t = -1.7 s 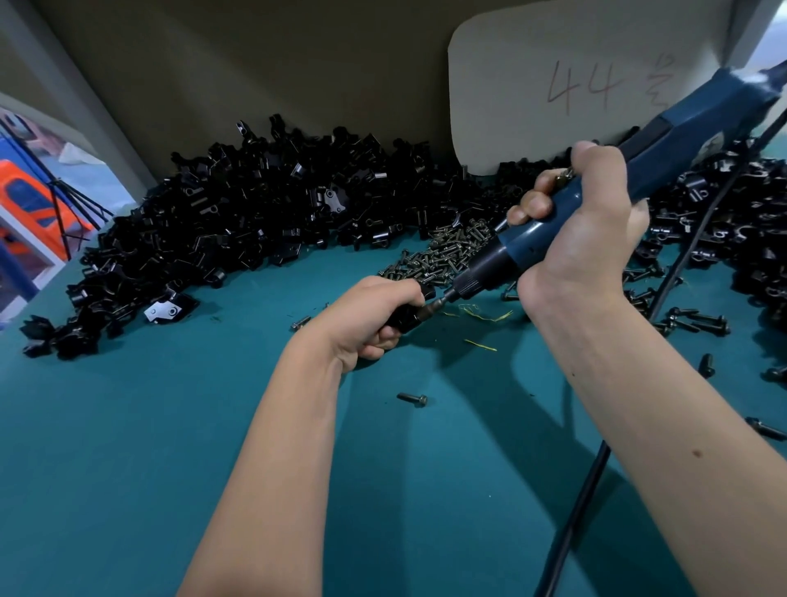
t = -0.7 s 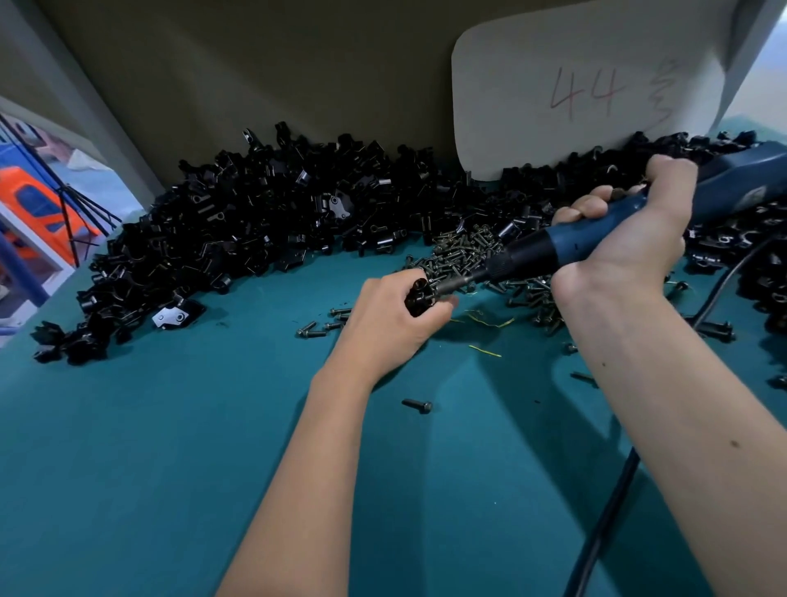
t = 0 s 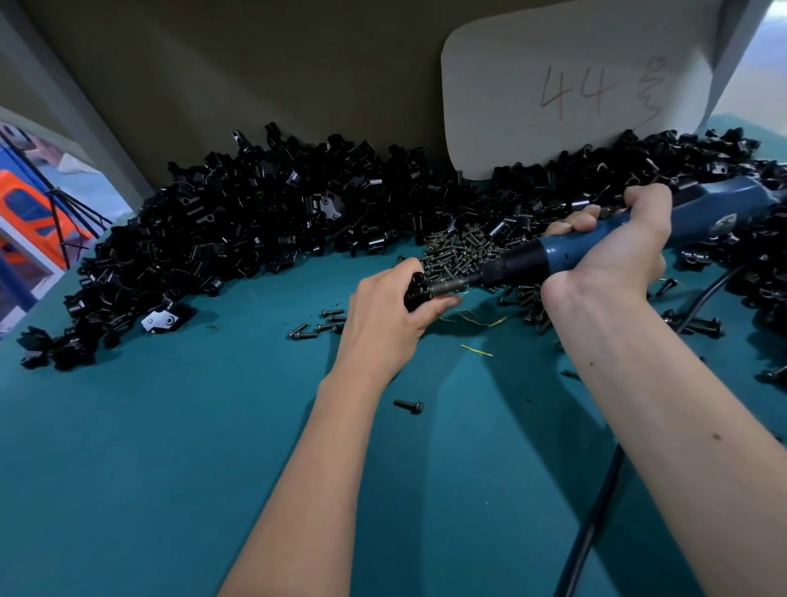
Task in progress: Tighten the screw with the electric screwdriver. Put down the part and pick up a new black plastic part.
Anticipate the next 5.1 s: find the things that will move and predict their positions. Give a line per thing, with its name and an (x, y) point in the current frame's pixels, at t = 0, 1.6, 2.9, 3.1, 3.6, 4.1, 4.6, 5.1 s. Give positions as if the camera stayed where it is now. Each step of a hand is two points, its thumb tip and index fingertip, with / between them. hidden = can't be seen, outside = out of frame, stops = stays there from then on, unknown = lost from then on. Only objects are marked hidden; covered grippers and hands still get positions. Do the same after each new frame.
blue electric screwdriver: (609, 236) (601, 232) (461, 284) (442, 305) (447, 311) stops
black plastic clamp: (417, 293) (420, 296) (379, 284) (381, 282) (425, 242) hidden hidden hidden
left hand: (462, 294)/(413, 302) (437, 303)/(426, 309) (365, 239)/(381, 263) (365, 239)/(387, 259) (453, 235)/(419, 232) (754, 323)/(755, 297) (668, 288)/(695, 284) (640, 281)/(664, 281)
right hand: (603, 191)/(606, 211) (610, 192)/(603, 203) (442, 245)/(475, 282) (444, 255)/(485, 291) (488, 207)/(491, 235) (786, 272)/(759, 282) (706, 242)/(644, 239) (669, 263)/(653, 245)

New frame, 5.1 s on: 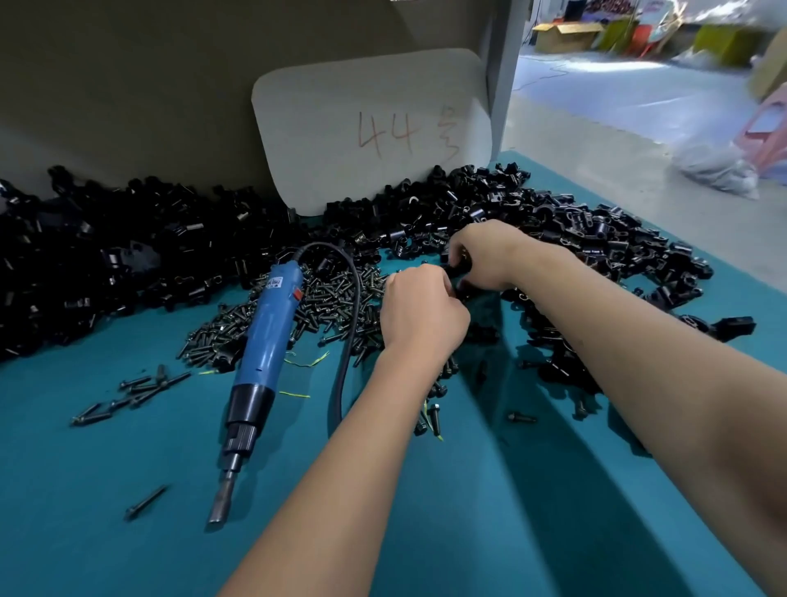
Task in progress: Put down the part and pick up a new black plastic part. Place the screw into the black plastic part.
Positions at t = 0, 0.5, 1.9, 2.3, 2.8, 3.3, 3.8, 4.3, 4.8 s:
black plastic clamp with shiny face: hidden hidden (183, 338) (205, 311) (203, 299) (186, 317) (188, 310) (238, 296) (239, 299)
black plastic clamp half: (459, 262) (401, 221) (236, 282) (249, 269) (252, 268) (257, 263) (260, 256) (241, 279) (249, 277)
left hand: (436, 301)/(453, 299) (367, 261)/(379, 263) (106, 285)/(208, 327) (208, 303)/(214, 298) (239, 306)/(200, 301) (176, 305)/(195, 314) (190, 283)/(218, 300) (243, 293)/(243, 275) (241, 292)/(239, 281)
right hand: (465, 280)/(454, 266) (385, 219)/(372, 223) (223, 281)/(221, 258) (231, 287)/(237, 255) (249, 271)/(252, 258) (256, 268)/(252, 236) (255, 270)/(253, 240) (257, 286)/(245, 264) (261, 285)/(253, 261)

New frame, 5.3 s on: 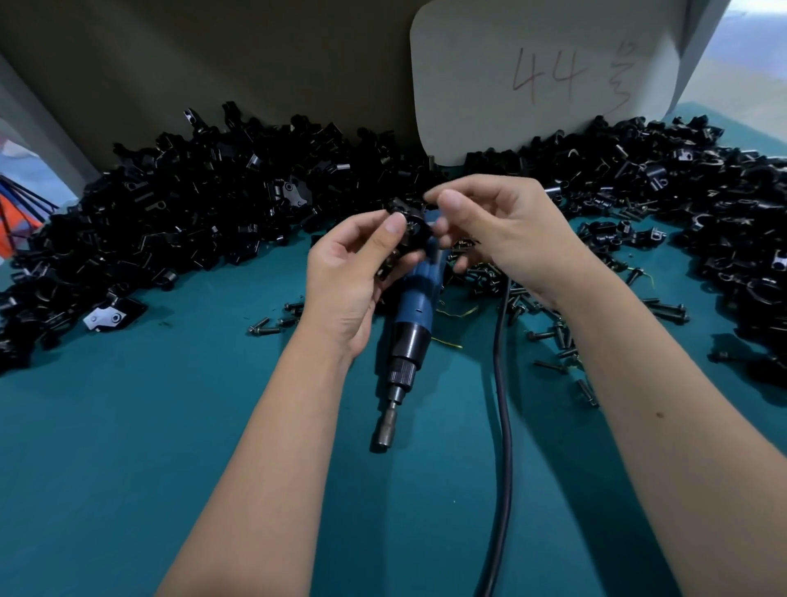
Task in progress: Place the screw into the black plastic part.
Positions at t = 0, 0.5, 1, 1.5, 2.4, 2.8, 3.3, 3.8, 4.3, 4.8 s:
black plastic clamp with shiny face: (406, 236) (383, 240) (382, 244) (397, 244) (412, 248) (396, 241) stops
black plastic clamp half: (414, 219) (391, 225) (391, 229) (405, 234) hidden hidden hidden hidden hidden hidden
small dark screw: hidden hidden hidden (441, 209) (408, 220) (406, 213) (386, 216) stops
left hand: (401, 224)/(403, 219) (380, 222)/(383, 223) (378, 224)/(380, 228) (391, 231)/(391, 229) (412, 242)/(407, 236) (389, 231)/(392, 232) (412, 244)/(400, 234) (410, 243)/(400, 233) (412, 245)/(401, 238) (406, 244)/(399, 242)
right hand: (437, 212)/(431, 212) (475, 277)/(470, 270) (483, 256)/(473, 255) (447, 208)/(424, 194) (410, 206)/(439, 228) (422, 190)/(429, 230) (446, 213)/(442, 197) (419, 212)/(432, 206) (417, 217)/(432, 216) (420, 207)/(426, 228)

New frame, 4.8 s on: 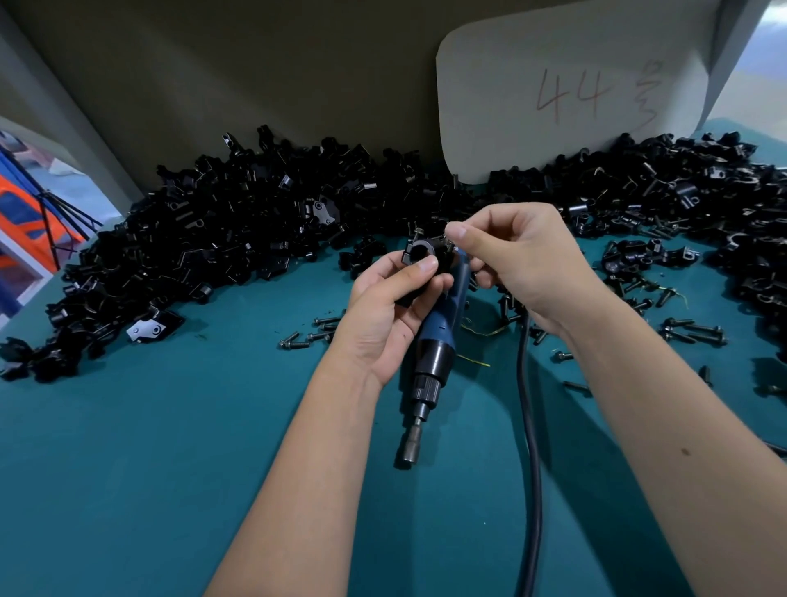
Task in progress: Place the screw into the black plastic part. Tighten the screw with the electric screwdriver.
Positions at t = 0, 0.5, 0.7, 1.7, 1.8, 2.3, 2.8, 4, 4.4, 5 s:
blue electric screwdriver: (439, 325) (439, 325) (439, 325) (439, 325) (439, 325) (439, 325) (439, 325) (439, 325) (439, 325) (455, 295)
black plastic clamp with shiny face: (425, 259) (422, 261) (415, 252) (419, 255) (421, 255) (425, 257) (431, 269) (406, 262) (402, 278) (358, 285)
left hand: (435, 264)/(427, 261) (439, 267)/(424, 258) (429, 258)/(421, 246) (415, 249)/(415, 249) (411, 242)/(420, 242) (421, 249)/(420, 243) (427, 253)/(430, 250) (386, 223)/(417, 241) (386, 244)/(413, 272) (356, 257)/(362, 282)
right hand: (448, 227)/(454, 248) (438, 219)/(471, 254) (435, 228)/(426, 232) (434, 220)/(436, 225) (434, 223)/(426, 222) (429, 234)/(426, 231) (423, 232)/(436, 239) (401, 256)/(417, 244) (388, 259)/(416, 271) (435, 263)/(474, 247)

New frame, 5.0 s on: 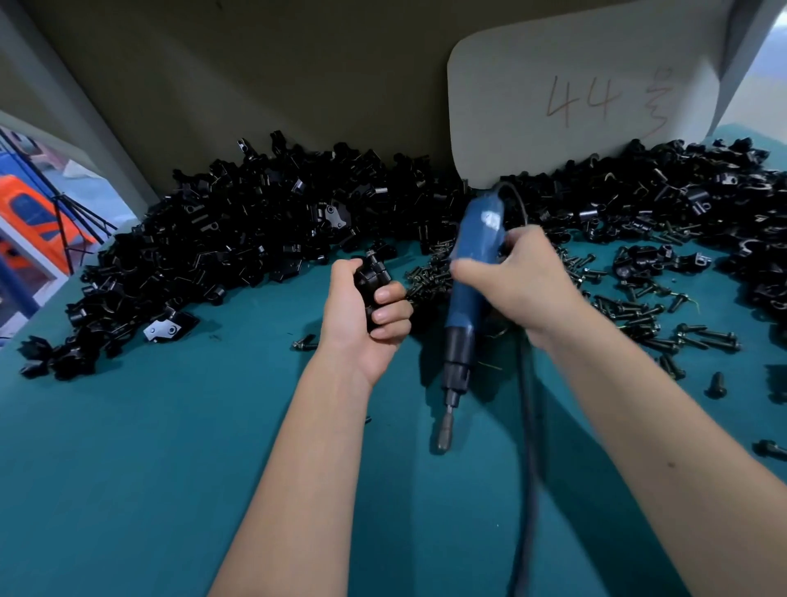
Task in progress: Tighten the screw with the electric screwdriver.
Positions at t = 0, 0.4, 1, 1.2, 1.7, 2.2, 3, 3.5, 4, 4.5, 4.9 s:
blue electric screwdriver: (466, 299) (529, 242) (609, 227) (616, 219) (609, 211) (604, 197) (602, 201) (602, 212) (606, 215) (607, 209) (606, 202)
black plastic clamp with shiny face: (371, 288) (391, 293) (418, 332) (419, 335) (424, 336) (422, 334) (418, 336) (417, 337) (422, 335) (426, 341) (430, 343)
left hand: (369, 261)/(376, 285) (394, 258)/(393, 288) (429, 313)/(413, 332) (431, 317)/(418, 325) (435, 320)/(425, 327) (435, 319)/(424, 323) (431, 320)/(418, 325) (431, 321)/(420, 327) (434, 318)/(421, 328) (443, 317)/(431, 331) (446, 320)/(436, 339)
right hand: (447, 267)/(486, 251) (537, 174)/(530, 207) (587, 178)/(601, 199) (602, 165)/(611, 188) (588, 170)/(604, 185) (580, 157)/(602, 159) (572, 160)/(597, 164) (577, 173)/(594, 179) (585, 177)/(605, 188) (611, 145)/(614, 178) (601, 143)/(617, 168)

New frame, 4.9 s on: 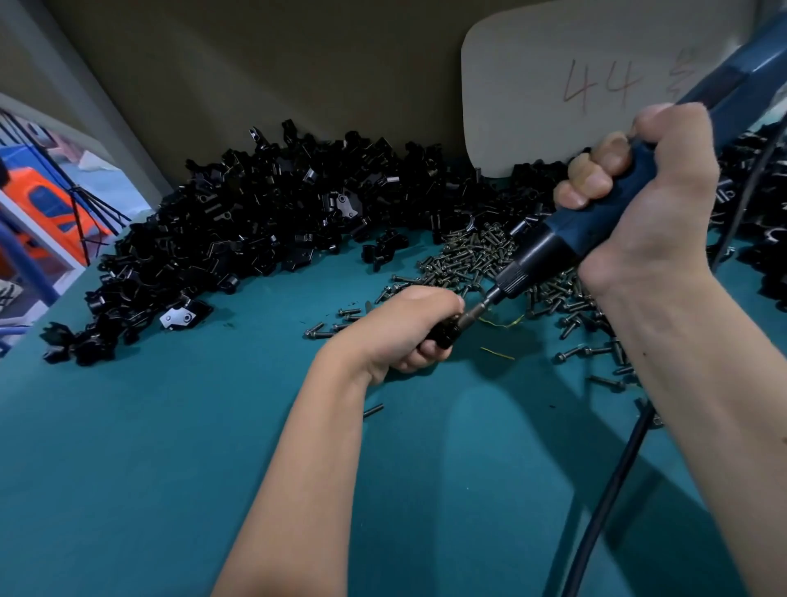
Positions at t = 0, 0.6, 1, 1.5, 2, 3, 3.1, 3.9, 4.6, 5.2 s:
blue electric screwdriver: (627, 187) (625, 187) (620, 198) (642, 229) (632, 224) (630, 222) (628, 221) (617, 222) stops
black plastic clamp with shiny face: (443, 332) (438, 332) (428, 285) (424, 293) (435, 295) (439, 294) (439, 296) (437, 297) stops
left hand: (459, 309)/(449, 328) (453, 308)/(441, 323) (442, 284)/(427, 305) (464, 292)/(422, 294) (460, 303)/(452, 303) (460, 304)/(439, 314) (461, 304)/(440, 314) (456, 302)/(434, 317) (453, 303)/(430, 318) (448, 297)/(428, 313)
right hand: (623, 126)/(640, 152) (635, 108)/(636, 140) (608, 141)/(623, 160) (653, 170)/(651, 196) (628, 172)/(632, 194) (630, 169)/(640, 188) (626, 171)/(636, 190) (613, 174)/(626, 192) (619, 182)/(618, 189) (613, 175)/(628, 194)

